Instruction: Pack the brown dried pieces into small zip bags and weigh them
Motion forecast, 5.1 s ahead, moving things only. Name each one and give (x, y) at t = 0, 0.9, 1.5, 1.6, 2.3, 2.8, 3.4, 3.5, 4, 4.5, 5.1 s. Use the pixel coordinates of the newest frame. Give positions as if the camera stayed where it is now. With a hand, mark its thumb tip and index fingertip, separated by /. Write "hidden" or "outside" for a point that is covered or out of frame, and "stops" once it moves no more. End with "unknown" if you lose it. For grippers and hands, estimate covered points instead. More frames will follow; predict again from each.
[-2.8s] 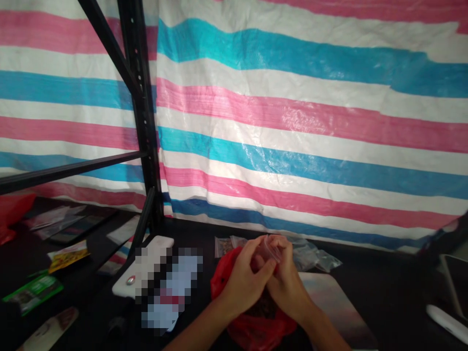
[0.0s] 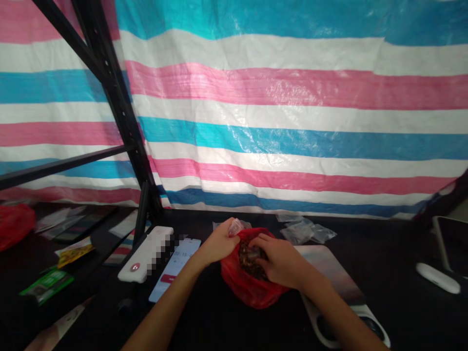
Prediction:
small clear zip bag: (235, 227) (235, 223) (242, 228) (244, 227) (245, 234) (247, 232) (245, 228) (240, 226) (232, 236) (229, 224) (232, 230)
small clear plastic scoop cup: (254, 253) (254, 242) (256, 227) (255, 224) (252, 233) (253, 231) (257, 223) (260, 224) (262, 239) (268, 237) (263, 251)
red plastic bag of brown dried pieces: (253, 269) (258, 269) (258, 269) (258, 269) (258, 269) (258, 269) (258, 269) (258, 269) (258, 267) (263, 259) (266, 265)
left hand: (241, 236)/(246, 230) (238, 222)/(241, 216) (246, 232)/(252, 216) (246, 232)/(254, 216) (255, 238)/(253, 227) (257, 239)/(253, 228) (256, 233)/(250, 226) (251, 227)/(245, 224) (244, 248)/(232, 239) (238, 230)/(237, 228) (243, 236)/(244, 233)
right hand: (260, 259)/(250, 251) (259, 249)/(250, 239) (258, 230)/(251, 221) (256, 231)/(250, 220) (261, 234)/(245, 221) (256, 238)/(245, 222) (264, 224)/(258, 216) (267, 223)/(260, 215) (266, 233)/(259, 233) (271, 234)/(264, 230) (267, 257)/(263, 249)

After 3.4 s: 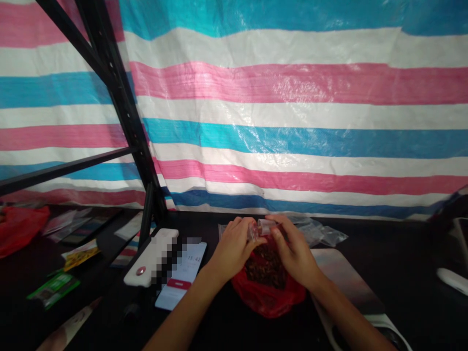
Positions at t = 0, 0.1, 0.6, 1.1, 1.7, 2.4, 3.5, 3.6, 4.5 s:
small clear zip bag: (252, 232) (248, 230) (239, 241) (235, 229) (239, 235) (238, 233) (245, 228) (250, 232) (254, 237)
small clear plastic scoop cup: (266, 227) (269, 228) (271, 243) (277, 242) (272, 256) (270, 255) (269, 234) (265, 233) (264, 236)
red plastic bag of brown dried pieces: (268, 275) (268, 275) (268, 274) (273, 266) (277, 272) (276, 268) (280, 274) stops
left hand: (265, 238)/(258, 230) (259, 231)/(252, 228) (252, 253)/(239, 244) (245, 234)/(245, 232) (250, 241)/(251, 238) (254, 236)/(254, 233) (256, 227)/(254, 223) (261, 236)/(259, 227) (263, 243)/(263, 233)
right hand: (274, 228)/(266, 220) (277, 228)/(268, 219) (274, 237)/(267, 237) (281, 239)/(273, 235) (276, 263)/(272, 255) (275, 261)/(269, 256) (273, 242)/(265, 230) (270, 242)/(263, 226) (272, 240)/(255, 232)

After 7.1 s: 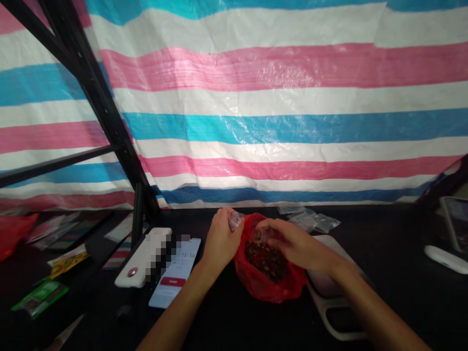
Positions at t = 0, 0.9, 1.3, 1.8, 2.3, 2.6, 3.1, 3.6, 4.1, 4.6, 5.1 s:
small clear zip bag: (234, 221) (235, 219) (228, 230) (233, 237) (230, 220) (242, 228) (234, 224) (237, 223) (256, 228) (264, 222) (333, 257)
small clear plastic scoop cup: (262, 235) (268, 211) (264, 241) (261, 250) (259, 234) (254, 223) (259, 217) (257, 256) stops
red plastic bag of brown dried pieces: (269, 261) (269, 261) (267, 258) (269, 260) (259, 268) stops
left hand: (239, 218)/(236, 220) (252, 214)/(247, 218) (240, 228)/(232, 235) (249, 233)/(249, 233) (243, 215)/(237, 218) (256, 226)/(254, 228) (244, 216)/(241, 222) (240, 222)/(240, 216) (258, 223)/(255, 218) (238, 218)/(247, 224) (274, 252)/(279, 247)
right hand: (269, 240)/(257, 235) (275, 219)/(264, 205) (276, 243)/(260, 242) (273, 254)/(262, 250) (265, 238)/(260, 234) (262, 226)/(252, 216) (268, 218)/(256, 209) (253, 240)/(248, 226) (267, 214)/(270, 207) (272, 205)/(270, 210) (321, 223)/(310, 219)

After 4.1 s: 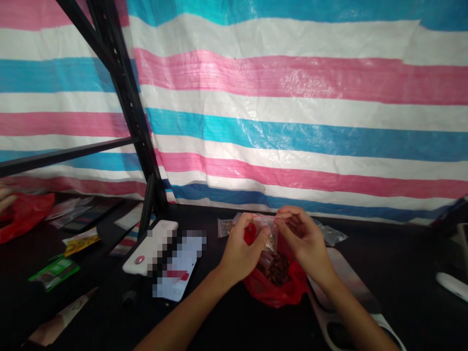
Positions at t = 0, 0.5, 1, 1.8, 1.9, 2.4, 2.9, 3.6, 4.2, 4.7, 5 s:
small clear zip bag: (265, 232) (275, 227) (339, 271) (339, 271) (339, 271) (338, 267) (337, 266) (240, 219) (250, 237) (250, 234) (248, 230)
small clear plastic scoop cup: (265, 261) (265, 261) (265, 261) (265, 261) (265, 261) (265, 261) (265, 261) (255, 262) (266, 256) (261, 257) (262, 261)
red plastic bag of brown dried pieces: (275, 267) (275, 267) (275, 267) (275, 267) (275, 267) (275, 267) (275, 267) (275, 267) (259, 278) stops
left hand: (266, 228)/(263, 223) (246, 220)/(254, 227) (279, 258)/(285, 254) (284, 258)/(276, 237) (286, 261)/(282, 245) (277, 258)/(285, 261) (284, 266)/(296, 278) (243, 221)/(245, 209) (245, 247)/(259, 231) (252, 241)/(258, 234) (254, 237)/(258, 226)
right hand: (276, 220)/(279, 213) (282, 211)/(279, 216) (329, 236)/(317, 230) (339, 237)/(329, 234) (335, 246)/(323, 239) (330, 286)/(319, 252) (323, 276)/(315, 247) (262, 248)/(255, 238) (275, 256)/(258, 252) (267, 255)/(257, 253) (266, 262)/(249, 254)

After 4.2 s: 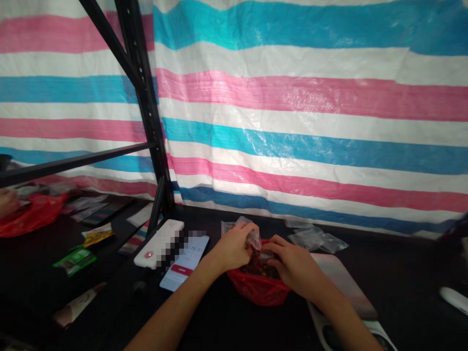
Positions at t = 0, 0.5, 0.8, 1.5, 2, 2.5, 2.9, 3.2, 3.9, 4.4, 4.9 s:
small clear zip bag: (252, 239) (252, 236) (250, 232) (257, 239) (260, 241) (246, 229) (259, 236) (300, 243) (330, 284) stops
small clear plastic scoop cup: (266, 257) (262, 258) (263, 262) (273, 232) (269, 232) (260, 256) (260, 258) (260, 260) (260, 260) hidden hidden
left hand: (247, 248)/(260, 234) (254, 243)/(260, 237) (256, 239)/(260, 229) (267, 244)/(272, 233) (273, 247)/(273, 237) (252, 217)/(249, 214) (259, 216)/(258, 217) (242, 212)/(245, 209) (251, 232)/(259, 235) (261, 243)/(268, 239) (257, 260)/(266, 258)
right hand: (275, 259)/(259, 254) (268, 258)/(258, 255) (267, 263)/(251, 255) (282, 238)/(269, 224) (281, 240)/(267, 226) (265, 254)/(260, 230) (264, 251)/(261, 225) (309, 258)/(305, 237) (380, 295)/(374, 285) (372, 294)/(368, 283) (327, 286)/(328, 264)

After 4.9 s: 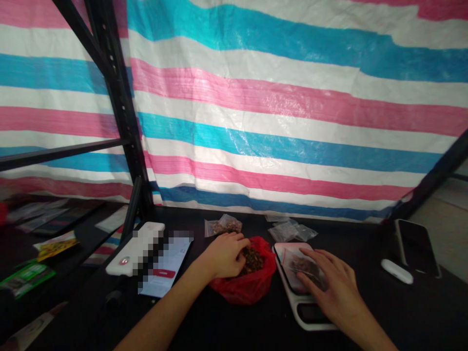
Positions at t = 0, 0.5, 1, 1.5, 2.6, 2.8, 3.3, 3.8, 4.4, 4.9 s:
small clear zip bag: (303, 266) (268, 258) (298, 256) (304, 263) (304, 263) (298, 257) (263, 222) (242, 228) (244, 234) (243, 234)
left hand: (240, 255)/(248, 252) (241, 244)/(245, 247) (240, 244)/(242, 247) (241, 245)/(246, 250) (241, 234)/(248, 235) (243, 238)/(249, 238) (252, 234)/(254, 223) (239, 221)/(244, 224) (242, 220)/(246, 227) (242, 219)/(243, 229)
right hand: (300, 271)/(301, 252) (265, 262)/(257, 248) (285, 255)/(284, 239) (347, 261)/(341, 256) (331, 262)/(326, 258) (304, 258)/(305, 244) (260, 225)/(267, 217) (252, 227)/(249, 220) (253, 225)/(251, 213) (253, 223)/(255, 214)

